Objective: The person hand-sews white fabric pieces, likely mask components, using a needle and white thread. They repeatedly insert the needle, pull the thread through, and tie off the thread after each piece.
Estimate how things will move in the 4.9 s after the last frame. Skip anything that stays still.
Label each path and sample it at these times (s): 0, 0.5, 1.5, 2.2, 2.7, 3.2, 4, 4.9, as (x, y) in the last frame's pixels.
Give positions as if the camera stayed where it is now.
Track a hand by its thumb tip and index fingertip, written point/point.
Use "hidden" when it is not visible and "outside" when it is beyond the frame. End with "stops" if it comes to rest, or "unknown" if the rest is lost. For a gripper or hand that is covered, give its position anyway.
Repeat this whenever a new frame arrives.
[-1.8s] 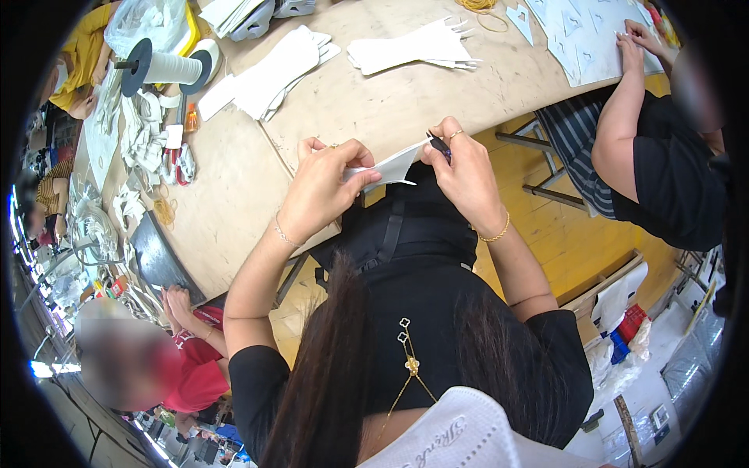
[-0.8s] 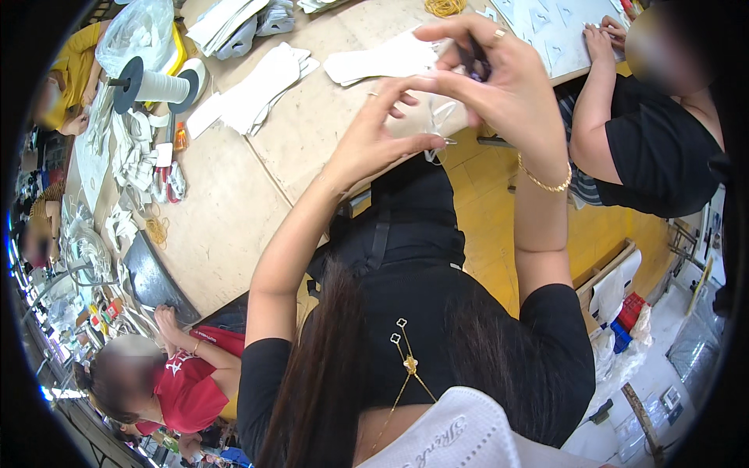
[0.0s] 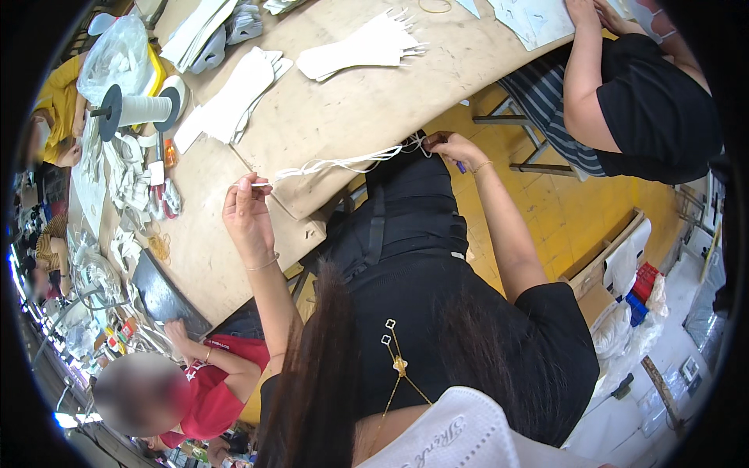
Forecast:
purple-handled thread snips: (460, 165) hidden hidden hidden hidden (304, 240) (574, 218) (597, 244)
long thin white tape strip: (345, 161) (375, 152) (310, 168) (288, 176) (245, 206) (253, 231) (370, 197) (375, 197)
left hand: (240, 184)/(249, 177) (241, 171)/(252, 163) (248, 177)/(261, 170) (170, 206)/(179, 193) (167, 229)/(175, 212) (162, 228)/(170, 214) (109, 216)/(113, 209) (106, 191)/(111, 186)
right hand: (432, 146)/(429, 143) (510, 154)/(517, 160) (334, 154)/(327, 152) (552, 191)/(558, 193) (288, 221)/(282, 210) (328, 264)/(330, 249) (599, 201)/(594, 211) (613, 234)/(609, 230)

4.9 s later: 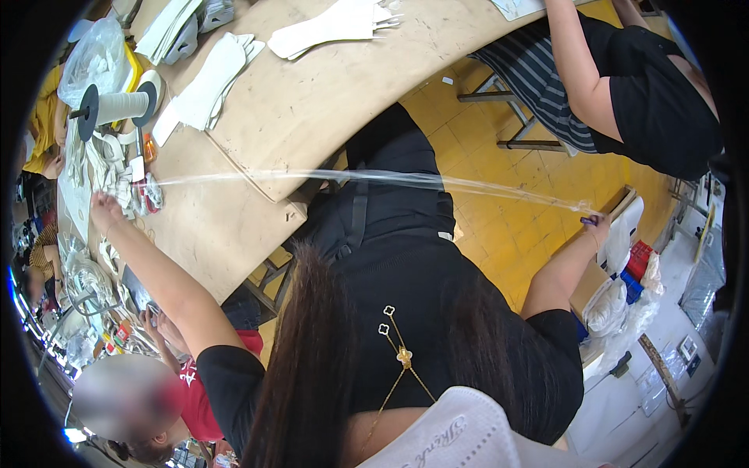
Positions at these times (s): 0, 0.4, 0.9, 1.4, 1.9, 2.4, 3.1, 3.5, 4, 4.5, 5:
white fabric piece: hidden hidden hidden hidden hidden (227, 66) (233, 67) (259, 93) (307, 127) (301, 133) (297, 143)
purple-handled thread snips: (590, 220) hidden hidden hidden (298, 100) (399, 44) (387, 48) (362, 31) (339, 17) (301, 67) (273, 115)
long thin white tape strip: (357, 175) (341, 169) (234, 173) (365, 142) (324, 141) (364, 61) (364, 65) (371, 74) (377, 81) (317, 111) (267, 142)
left hand: (91, 194)/(95, 188) (84, 201)/(89, 195) (67, 260)/(66, 246) (268, 138)/(281, 130) (284, 135)/(292, 127) (231, 91)/(221, 84) (230, 76)/(224, 75) (239, 99)/(233, 97) (301, 123)/(295, 116) (318, 165)/(303, 149) (288, 161)/(274, 150)
right hand: (607, 210)/(602, 207) (566, 194)/(561, 199) (380, 162)/(381, 160) (516, 132)/(519, 122) (269, 126)/(260, 120) (354, 66)/(353, 56) (348, 64)/(343, 60) (239, 39)/(246, 42) (296, 4)/(296, 3) (321, 100)/(332, 98) (268, 137)/(282, 135)

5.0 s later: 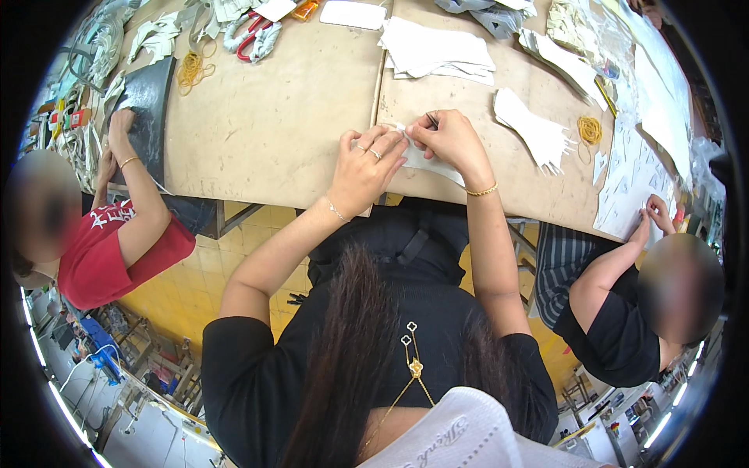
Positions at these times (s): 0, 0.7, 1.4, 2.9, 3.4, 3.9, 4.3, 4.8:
white fabric piece: (424, 159) (423, 157) (428, 160) (431, 160) (430, 164) (456, 173) stops
purple-handled thread snips: (432, 122) (447, 137) (479, 172) (502, 175) (497, 175) (511, 148) hidden hidden
long thin white tape strip: (404, 131) (412, 134) (445, 157) (470, 167) (474, 169) (495, 143) (499, 149) (497, 155)
left hand: (400, 161)/(404, 143) (397, 161)/(403, 142) (397, 169)/(420, 145) (431, 190)/(453, 161) (439, 193)/(465, 168) (465, 160)/(477, 154) stops
right hand: (411, 130)/(418, 140) (428, 141)/(436, 150) (459, 168)/(467, 176) (480, 170)/(489, 178) (481, 168)/(491, 172) (499, 144)/(503, 142) (502, 160)/(505, 151) (498, 179)/(501, 164)

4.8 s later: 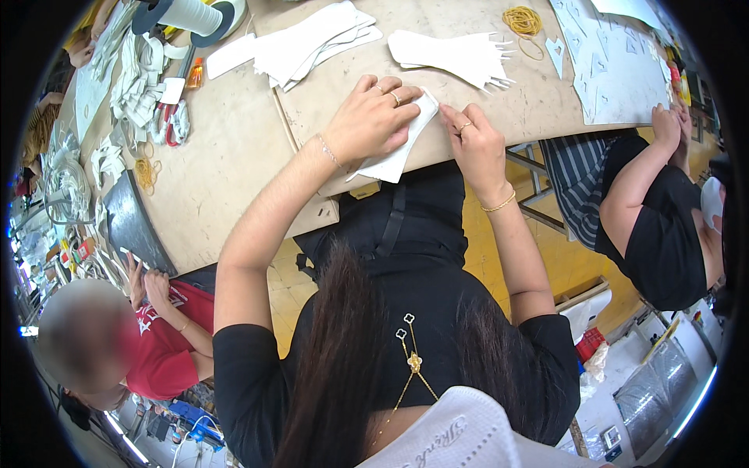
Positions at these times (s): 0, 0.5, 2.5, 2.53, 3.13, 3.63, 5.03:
white fabric piece: (405, 140) (402, 144) (363, 149) (362, 144) (370, 143) (375, 145) (382, 176)
long thin white tape strip: (434, 101) (431, 99) (351, 119) (351, 115) (389, 134) (394, 137) (424, 161)
left hand: (402, 125)/(409, 114) (404, 120)/(415, 105) (339, 142)/(342, 115) (337, 141)/(340, 112) (349, 151)/(359, 119) (358, 157)/(367, 125) (374, 171)/(366, 165)
right hand: (449, 124)/(442, 108) (449, 128)/(439, 108) (379, 135)/(358, 121) (379, 134)/(358, 120) (419, 156)/(399, 141) (428, 160)/(404, 144) (437, 184)/(439, 155)

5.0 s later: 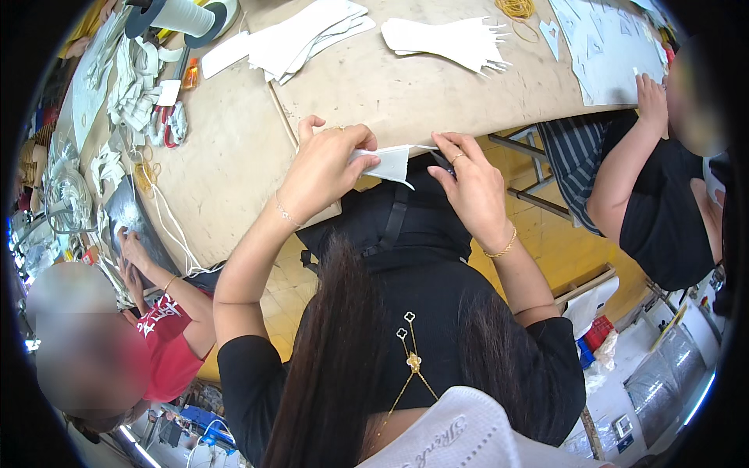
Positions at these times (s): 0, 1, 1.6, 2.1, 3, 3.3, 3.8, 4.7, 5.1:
white fabric piece: (382, 163) (430, 138) (429, 40) stops
white fabric piece: hidden hidden hidden hidden (311, 21) (311, 20) (380, 135) (360, 137) (363, 135)
purple-handled thread snips: (449, 167) (514, 131) (470, 63) (370, 88) (644, 201) (596, 183) (482, 129) (359, 99) (403, 109)
long thin white tape strip: (424, 147) (487, 132) (419, 101) (310, 94) (585, 201) (570, 199) (452, 149) (330, 118) (358, 120)
left hand: (373, 159)/(365, 153) (418, 129)/(408, 123) (461, 102)/(462, 81) (312, 89)/(336, 81) (308, 46)/(290, 34) (312, 54)/(299, 48) (358, 138)/(352, 119) (344, 151)/(334, 131) (342, 149)/(333, 121)
right hand: (438, 169)/(439, 140) (496, 121)/(501, 101) (445, 78)/(442, 18) (334, 107)/(332, 94) (679, 287)/(682, 271) (652, 266)/(648, 251) (410, 117)/(415, 120) (343, 114)/(353, 122) (378, 120)/(395, 126)

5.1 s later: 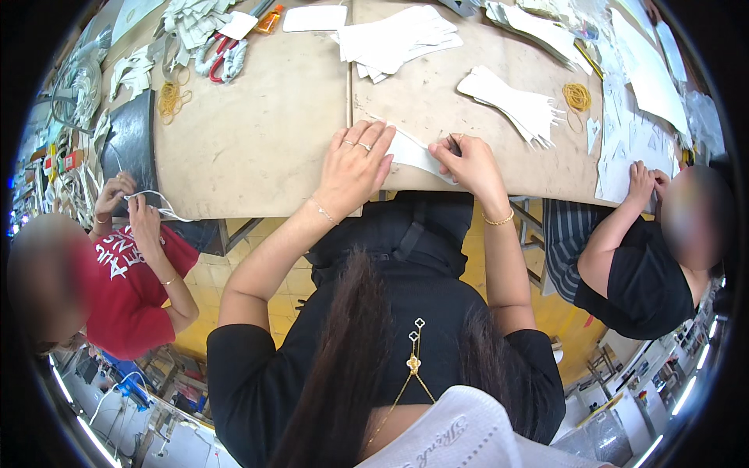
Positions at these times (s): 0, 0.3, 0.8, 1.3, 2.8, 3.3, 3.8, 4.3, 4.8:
white fabric piece: (410, 153) (412, 152) (407, 150) (412, 151) (459, 177) (458, 175) (459, 174) (437, 168) (424, 167)
purple-handled thread snips: (453, 145) (455, 152) (453, 148) (458, 151) (495, 140) (488, 140) (480, 139) (472, 139) (476, 121)
long thin white tape strip: (411, 138) (418, 142) (425, 147) (433, 151) (487, 139) (489, 144) (489, 143) (450, 131) (435, 117)
left hand: (386, 158)/(391, 129) (388, 159)/(397, 128) (389, 167)/(418, 145) (408, 177)/(427, 151) (458, 155)/(472, 146) (454, 156)/(470, 145) (456, 147)/(476, 129) (416, 148)/(431, 128) (400, 155)/(408, 133)
right hand: (429, 145)/(439, 157) (435, 152)/(447, 163) (435, 151)/(447, 157) (440, 155)/(453, 162) (493, 136)/(500, 134) (509, 179)/(496, 154) (500, 178)/(495, 156) (466, 139)/(472, 131) (452, 117)/(458, 113)

